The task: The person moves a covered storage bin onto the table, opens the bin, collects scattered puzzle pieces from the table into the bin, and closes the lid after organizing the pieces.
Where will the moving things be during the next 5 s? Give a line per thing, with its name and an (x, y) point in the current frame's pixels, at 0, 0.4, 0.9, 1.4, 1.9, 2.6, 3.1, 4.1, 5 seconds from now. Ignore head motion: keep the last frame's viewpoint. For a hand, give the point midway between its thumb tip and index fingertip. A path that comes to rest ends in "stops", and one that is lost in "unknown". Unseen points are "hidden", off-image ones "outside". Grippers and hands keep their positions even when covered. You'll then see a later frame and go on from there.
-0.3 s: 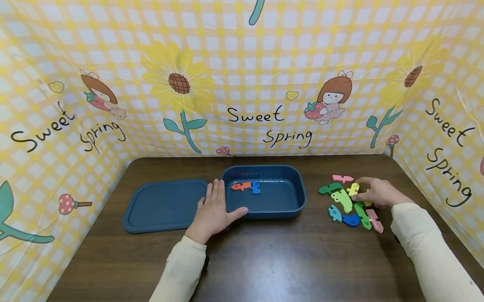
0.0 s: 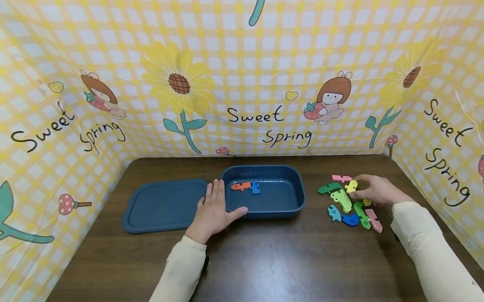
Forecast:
pale yellow puzzle piece: (352, 187) (347, 185) (337, 184) (329, 181) (313, 178) (289, 178) (278, 177) (264, 176) (266, 177)
right hand: (341, 187) (336, 185) (328, 183) (319, 181) (303, 178) (280, 179) (269, 178) (255, 177) (257, 178)

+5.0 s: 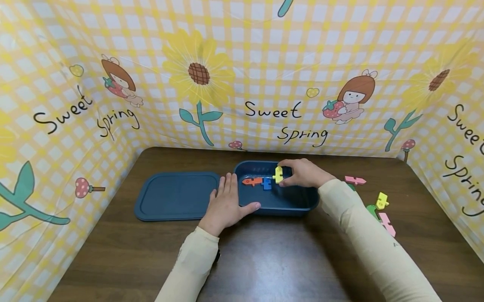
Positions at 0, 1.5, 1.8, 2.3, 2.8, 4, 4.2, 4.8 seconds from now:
pale yellow puzzle piece: (278, 174) (286, 192) stops
right hand: (270, 174) (292, 163) (316, 167) (353, 178) (369, 195) stops

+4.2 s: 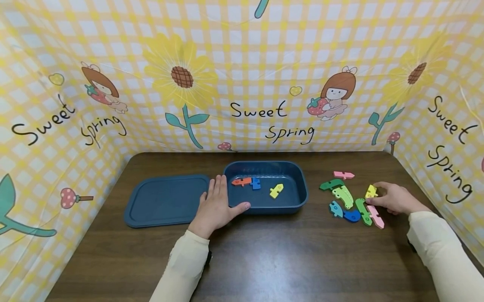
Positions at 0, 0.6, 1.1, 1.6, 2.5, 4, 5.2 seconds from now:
yellow puzzle piece: (371, 192) (371, 190) (369, 189) (366, 185) (350, 181) (313, 176) (297, 179)
right hand: (358, 193) (359, 191) (357, 189) (353, 186) (337, 181) (302, 177) (286, 180)

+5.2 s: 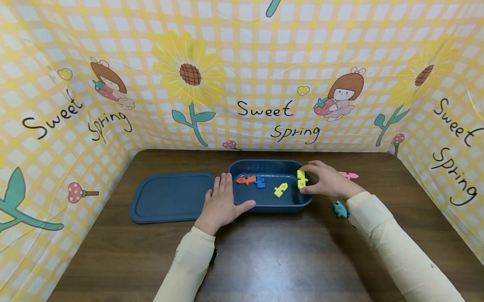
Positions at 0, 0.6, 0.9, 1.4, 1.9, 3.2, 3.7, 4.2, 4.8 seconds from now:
yellow puzzle piece: (302, 179) (300, 179) (299, 179) (299, 178) (293, 187) stops
right hand: (291, 180) (290, 180) (289, 179) (288, 178) (292, 175) (362, 206) (369, 217) (367, 218) (366, 208)

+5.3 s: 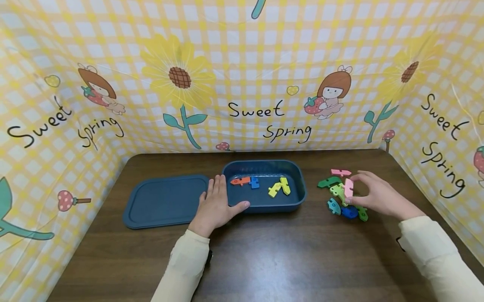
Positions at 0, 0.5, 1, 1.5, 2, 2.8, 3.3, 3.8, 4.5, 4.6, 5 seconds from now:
pink puzzle piece: (349, 188) (325, 180) (306, 176) (293, 174) (283, 173) (272, 172) (267, 174) stops
right hand: (336, 189) (314, 182) (296, 178) (283, 176) (274, 174) (262, 175) (257, 175) stops

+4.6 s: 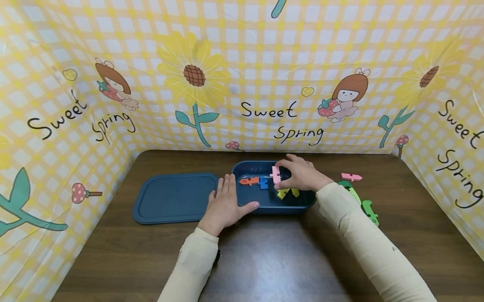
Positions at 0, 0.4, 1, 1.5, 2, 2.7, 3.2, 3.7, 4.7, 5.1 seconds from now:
green puzzle piece: (370, 211) (370, 211) (370, 211) (370, 211) (370, 211) (370, 211) (370, 211) (370, 211) (375, 204) (369, 195)
right hand: (267, 175) (265, 174) (282, 168) (320, 176) (347, 190) (363, 206) (368, 206) (359, 203) (366, 199) (364, 191)

